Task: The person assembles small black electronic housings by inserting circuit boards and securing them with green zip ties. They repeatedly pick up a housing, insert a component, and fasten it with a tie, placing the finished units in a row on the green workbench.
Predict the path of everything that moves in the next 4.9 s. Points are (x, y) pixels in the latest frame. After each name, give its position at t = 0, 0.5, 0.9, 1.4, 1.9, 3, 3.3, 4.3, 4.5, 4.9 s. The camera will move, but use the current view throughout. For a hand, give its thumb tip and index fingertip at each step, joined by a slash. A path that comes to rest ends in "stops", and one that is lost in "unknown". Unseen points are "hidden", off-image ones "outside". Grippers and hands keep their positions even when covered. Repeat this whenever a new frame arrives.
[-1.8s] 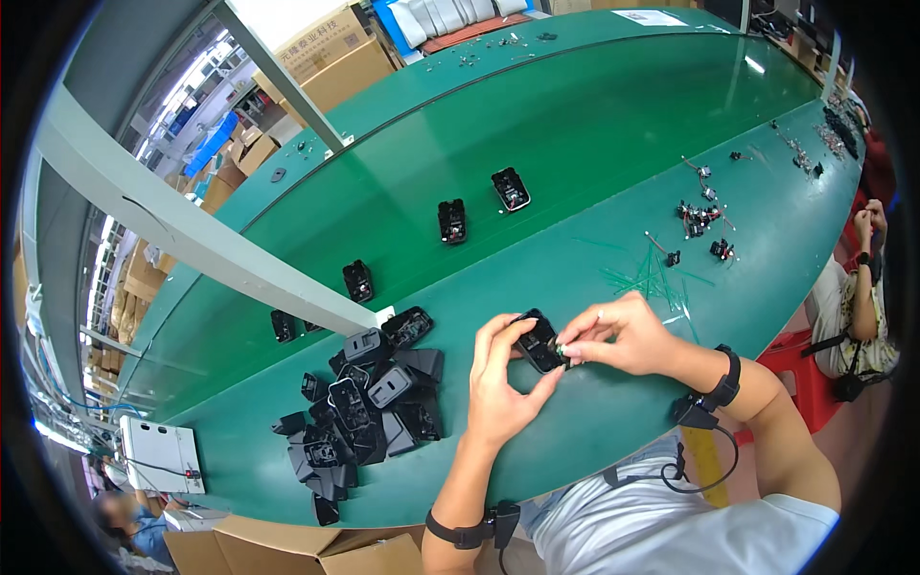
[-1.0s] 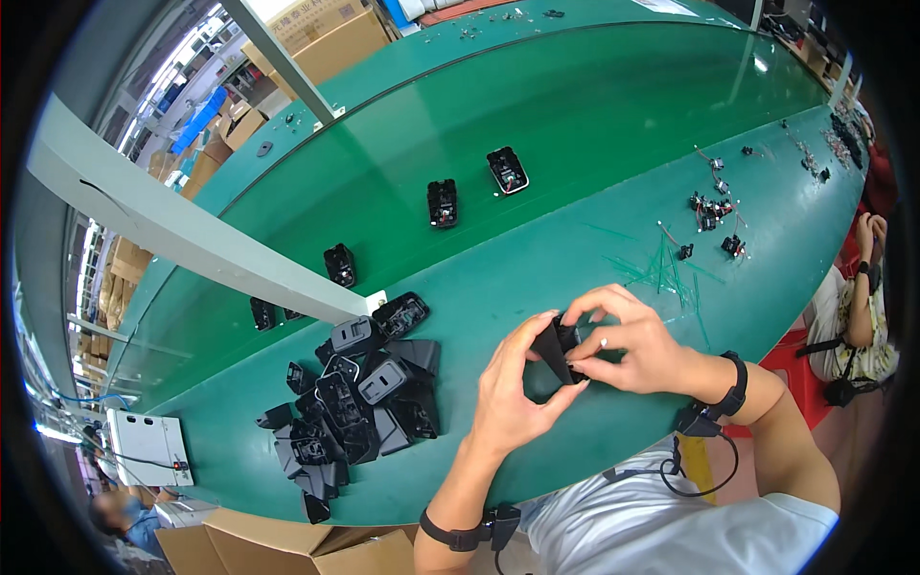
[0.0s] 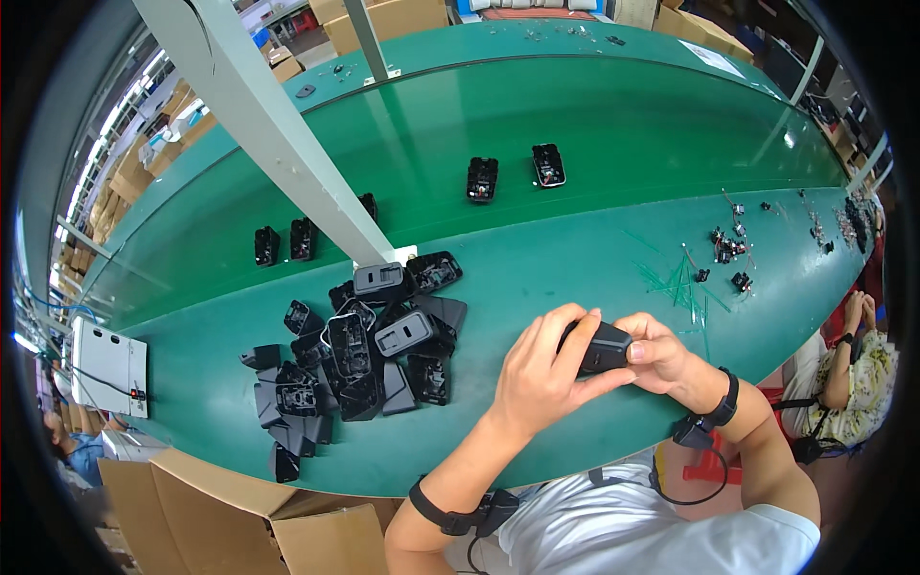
black plastic housing: (599, 348) (492, 192) (399, 201) (396, 191) stops
black plastic housing: (428, 378) (428, 378) (428, 378) (431, 385) (520, 368) (602, 342) (598, 340) (614, 310) (626, 311) (620, 318)
small wired circuit board: (701, 275) (701, 275) (701, 275) (701, 275) (701, 275) (602, 322) (611, 320) (608, 329) hidden hidden
left hand: (624, 371)/(594, 314) (549, 307)/(497, 265) (572, 331)/(570, 317) (460, 407)/(426, 369) (511, 396)/(504, 382) (580, 345)/(569, 301) (583, 378)/(585, 306) (593, 359)/(580, 278) (595, 360)/(586, 284) (611, 371)/(587, 297)
right hand: (631, 350)/(599, 353) (518, 250)/(515, 220) (414, 228)/(414, 195) (724, 233)/(725, 216) (684, 282)/(700, 268) (605, 326)/(600, 320) (610, 330)/(611, 317) (605, 354)/(597, 336) (611, 363)/(600, 344) (617, 346)/(600, 357)

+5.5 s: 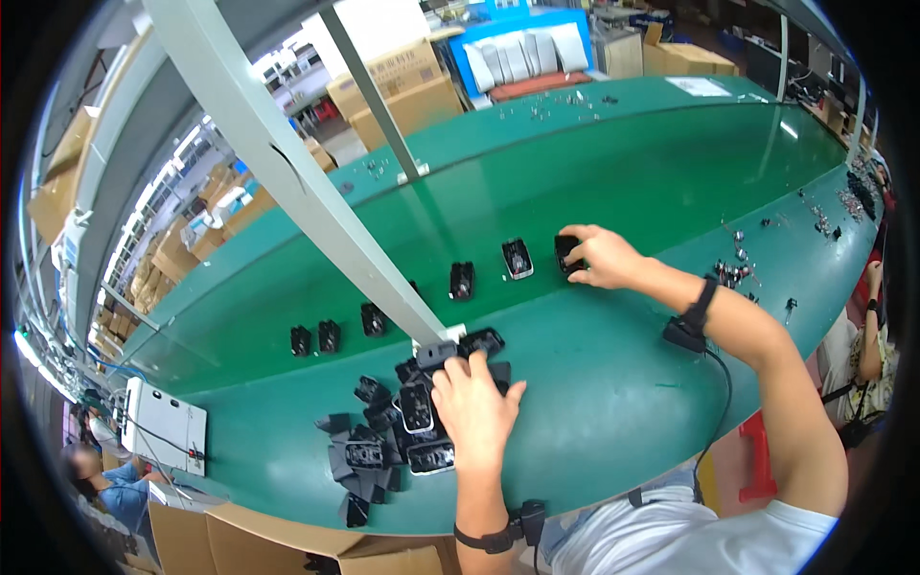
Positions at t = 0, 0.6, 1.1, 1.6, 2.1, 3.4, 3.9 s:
black plastic housing: (483, 399) (490, 390) (617, 388) (605, 366) (603, 372) (623, 359) (632, 359)
black plastic housing: (507, 400) (512, 402) (542, 371) stops
small wired circuit board: hidden hidden (702, 266) (621, 341) (611, 371) (612, 391) (612, 399)
left hand: (520, 388)/(483, 357) (504, 410)/(487, 382) (610, 408)/(619, 370) (615, 388)/(599, 340) (613, 393)/(606, 363) (619, 382)/(597, 376) (610, 388)/(603, 344)
right hand: (576, 284)/(572, 268) (696, 267)/(692, 247) (704, 275)/(699, 257) (621, 350)/(616, 323) (621, 375)/(616, 366) (621, 395)/(625, 388) (615, 403)/(618, 392)

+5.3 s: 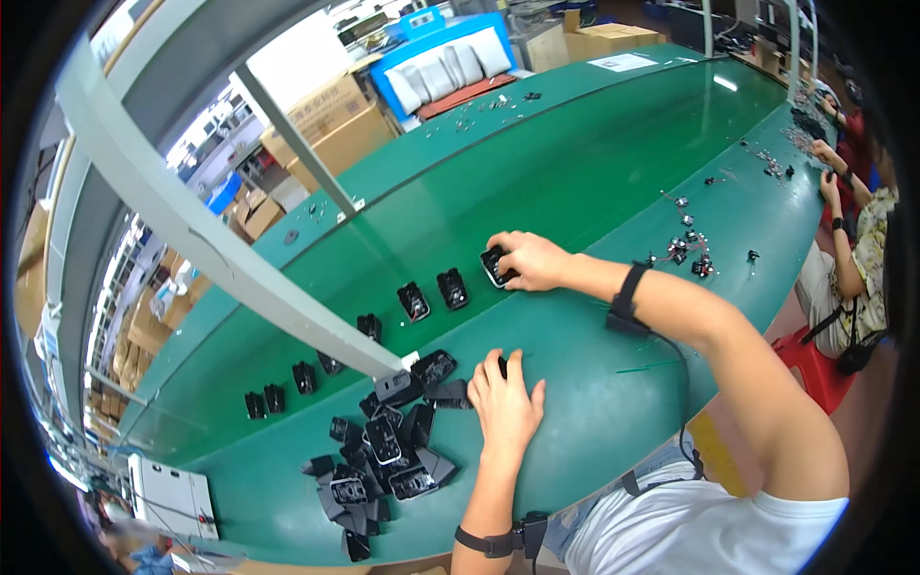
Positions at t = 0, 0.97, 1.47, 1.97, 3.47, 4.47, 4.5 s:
black plastic housing: (500, 368) (544, 382) (532, 372) (541, 384) (525, 377) (548, 361) (550, 361)
small wired circuit board: hidden (653, 195) (543, 336) (551, 346) (543, 362) (557, 368) (559, 368)
left hand: (540, 384)/(516, 347) (554, 395)/(535, 349) (551, 379)/(522, 343) (554, 370)/(538, 368) (537, 378)/(516, 353) (572, 385)/(530, 336) (572, 385)/(531, 336)
right hand: (514, 286)/(511, 274) (652, 205)/(649, 198) (544, 348)/(530, 336) (547, 356)/(540, 343) (544, 363)/(540, 353) (566, 367)/(556, 355) (567, 367)/(557, 356)

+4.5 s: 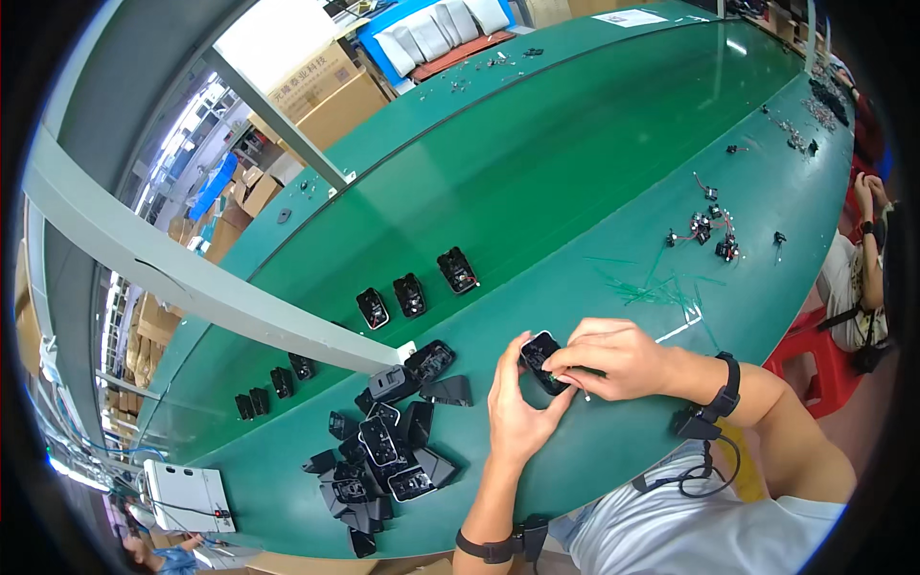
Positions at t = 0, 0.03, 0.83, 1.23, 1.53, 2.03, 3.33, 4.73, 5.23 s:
black plastic housing: (545, 361) (546, 360) (556, 362) (552, 371) (552, 375) (544, 380) (465, 272) stops
black plastic housing: (447, 390) (447, 390) (447, 390) (447, 390) (447, 390) (447, 390) (479, 359) (528, 343) (528, 343)
small wired circuit board: hidden hidden hidden hidden hidden hidden (677, 207) (569, 361) (572, 343)
left hand: (572, 384)/(525, 332) (572, 384)/(526, 332) (563, 388)/(526, 331) (566, 392)/(528, 329) (572, 397)/(532, 329) (574, 390)/(517, 332) (517, 387)/(494, 348) (562, 362)/(568, 362) (548, 361)/(509, 334)
right hand: (564, 370)/(552, 360) (565, 370)/(553, 360) (552, 382)/(553, 376) (555, 383)/(555, 380) (555, 386)/(556, 385) (562, 396)/(553, 390) (671, 213)/(667, 209) (573, 358)/(569, 348) (579, 339)/(575, 327)

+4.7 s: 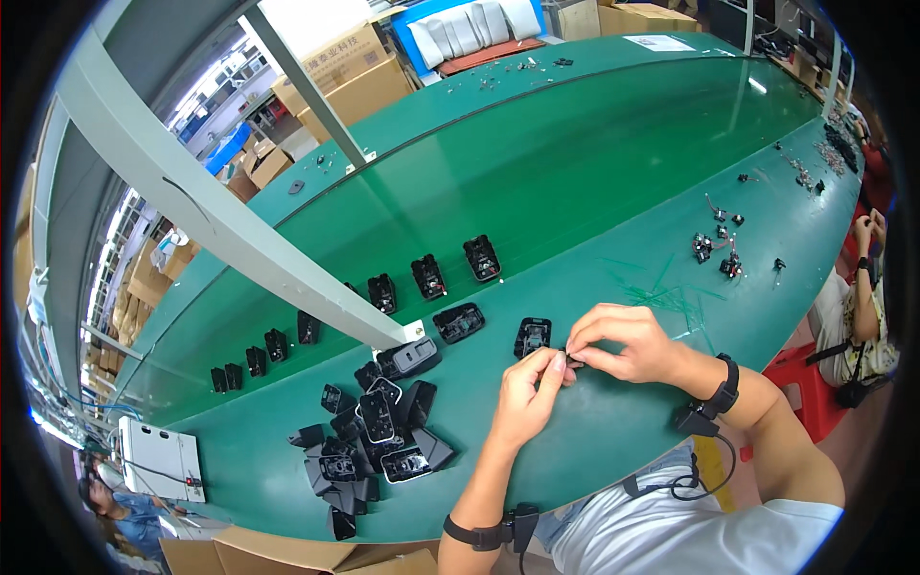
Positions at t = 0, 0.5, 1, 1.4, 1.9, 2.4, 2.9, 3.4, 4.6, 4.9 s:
black plastic housing: (532, 338) (532, 338) (572, 364) (580, 363) (572, 344) (565, 338) (557, 344) (507, 263) (496, 250) (496, 250)
black plastic housing: (459, 322) (459, 322) (459, 322) (459, 322) (459, 322) (459, 322) (459, 322) (464, 321) (551, 354) (544, 352)
small wired circuit board: (572, 359) (577, 341) (591, 368) (589, 377) (577, 360) hidden hidden hidden hidden hidden
small wired circuit board: hidden hidden hidden hidden hidden hidden hidden hidden (645, 254) (578, 326)
left hand: (564, 360)/(569, 362) (549, 358)/(513, 327) (564, 382)/(562, 333) (558, 378)/(570, 336) (550, 354)/(557, 321) (555, 338)/(556, 341) (542, 331)/(551, 350) (501, 338)/(473, 310) (554, 356)/(528, 323) (556, 363)/(523, 316)
right hand: (578, 355)/(575, 345) (584, 338)/(580, 326) (597, 368)/(593, 354) (598, 379)/(600, 368) (595, 372)/(589, 357) (584, 374)/(590, 349) (583, 371)/(591, 350) (520, 292)/(515, 269) (643, 265)/(641, 245) (590, 327)/(585, 320)

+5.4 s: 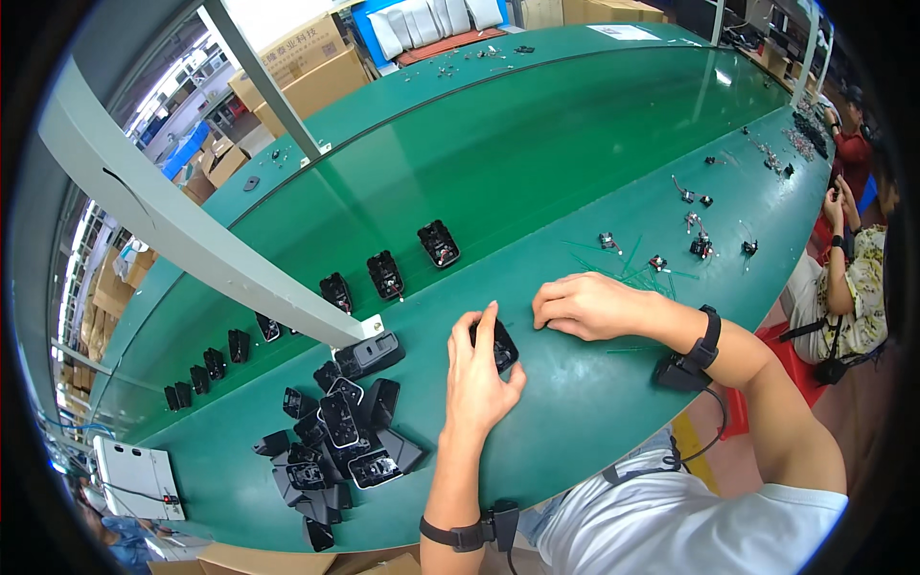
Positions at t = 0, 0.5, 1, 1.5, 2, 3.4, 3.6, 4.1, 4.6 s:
black plastic housing: (497, 345) (515, 344) (527, 340) (523, 345) (532, 343) (454, 236) stops
black plastic housing: (369, 355) (369, 355) (369, 355) (369, 355) (369, 355) (469, 353) (474, 347) (506, 351) (531, 366)
small wired circuit board: (543, 323) (538, 317) (538, 355) (543, 357) hidden hidden hidden hidden hidden
small wired circuit board: (658, 263) (658, 263) (658, 263) (658, 263) (658, 263) (658, 263) (658, 263) (548, 332) (545, 364)
left hand: (516, 364)/(489, 305) (531, 364)/(493, 308) (549, 368)/(504, 306) (546, 369)/(508, 298) (566, 365)/(514, 305) (492, 359)/(469, 331) (497, 356)/(473, 326) (482, 324)/(501, 330) (510, 334)/(532, 340)
right hand: (555, 328)/(541, 324) (547, 318)/(538, 309) (547, 353)/(544, 338) (557, 374)/(541, 336) (554, 351)/(548, 329) (536, 269)/(519, 252) (603, 340)/(585, 308) (555, 334)/(550, 325) (561, 367)/(552, 364)

